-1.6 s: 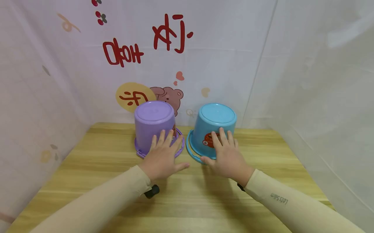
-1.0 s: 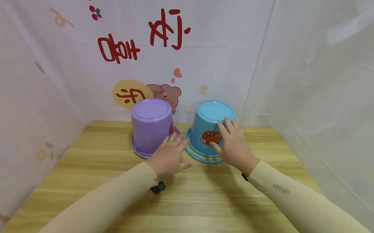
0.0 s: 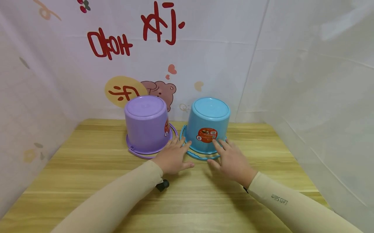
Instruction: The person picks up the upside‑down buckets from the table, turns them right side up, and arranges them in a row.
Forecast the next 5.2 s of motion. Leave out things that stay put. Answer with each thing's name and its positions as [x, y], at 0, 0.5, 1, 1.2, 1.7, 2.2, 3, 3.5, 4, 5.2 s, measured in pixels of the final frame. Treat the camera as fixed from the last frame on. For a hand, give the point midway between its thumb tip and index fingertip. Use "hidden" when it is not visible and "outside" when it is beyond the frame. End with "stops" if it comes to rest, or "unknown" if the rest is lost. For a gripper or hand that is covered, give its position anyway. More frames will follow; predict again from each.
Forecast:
blue plastic bucket: [207, 126] [207, 126] [207, 126] [207, 126] [208, 126] [207, 128] [208, 127] [209, 125] [208, 122] [208, 118]
right hand: [211, 151] [210, 157] [210, 159] [210, 159] [211, 160] [211, 162] [212, 162] [214, 157] [216, 152] [221, 138]

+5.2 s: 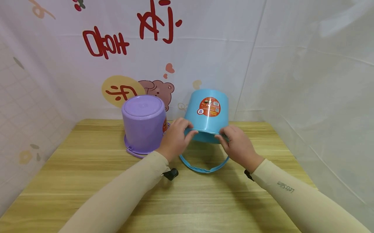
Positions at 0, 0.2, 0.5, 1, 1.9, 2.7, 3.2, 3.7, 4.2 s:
blue plastic bucket: [206, 117] [206, 117] [206, 119] [206, 125] [206, 132] [207, 133] [207, 132] [205, 130] [205, 127]
left hand: [195, 131] [195, 129] [195, 127] [194, 123] [192, 121] [186, 116] [186, 114] [185, 111] [182, 112]
right hand: [220, 138] [220, 135] [220, 133] [220, 129] [221, 127] [229, 116] stops

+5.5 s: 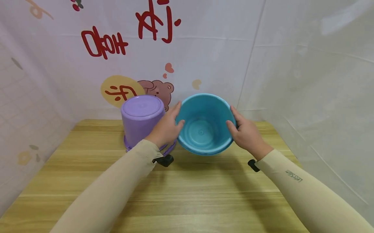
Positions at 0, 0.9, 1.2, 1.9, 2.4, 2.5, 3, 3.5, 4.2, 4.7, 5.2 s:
blue plastic bucket: [205, 124] [206, 122] [206, 121] [204, 121] [204, 121] [203, 121] [201, 120] stops
left hand: [183, 110] [189, 120] [189, 118] [190, 114] [190, 113] [190, 113] [187, 111] [187, 109] [185, 109] [170, 140] [136, 156]
right hand: [230, 113] [225, 120] [222, 119] [224, 115] [221, 115] [220, 115] [219, 113] [218, 110] [217, 109] [186, 132] [168, 151]

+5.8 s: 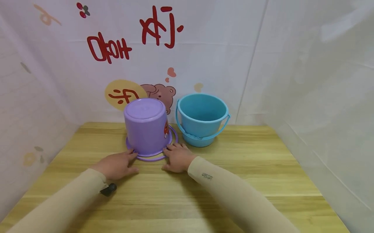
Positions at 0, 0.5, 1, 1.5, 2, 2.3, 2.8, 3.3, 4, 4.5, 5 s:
purple plastic bucket: [147, 127] [147, 127] [147, 127] [147, 127] [146, 128] [146, 128] [148, 127] [147, 126] [146, 122] [144, 119] [144, 115]
left hand: [138, 163] [139, 163] [138, 163] [137, 163] [139, 163] [138, 163] [138, 160] [139, 156] [138, 151] [135, 147] [130, 139]

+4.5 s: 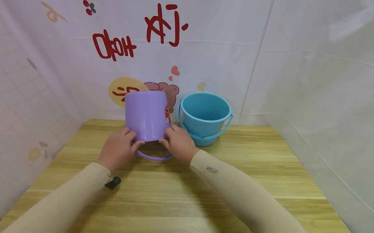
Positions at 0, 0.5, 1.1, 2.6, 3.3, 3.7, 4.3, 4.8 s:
purple plastic bucket: [147, 117] [147, 113] [146, 116] [145, 132] [144, 135] stops
left hand: [138, 144] [133, 136] [132, 129] [130, 123] [129, 119] [126, 116] [122, 114] [122, 114]
right hand: [163, 141] [163, 136] [163, 130] [164, 121] [163, 118] [163, 120] [164, 119] [164, 117]

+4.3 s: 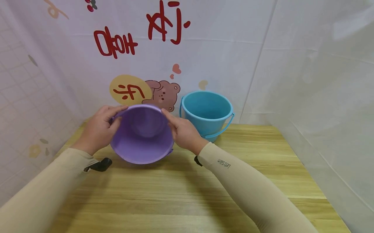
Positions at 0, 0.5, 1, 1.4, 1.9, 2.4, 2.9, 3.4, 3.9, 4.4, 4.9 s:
left hand: [123, 112] [123, 113] [122, 112] [119, 111] [119, 110] [118, 109] [118, 109] stops

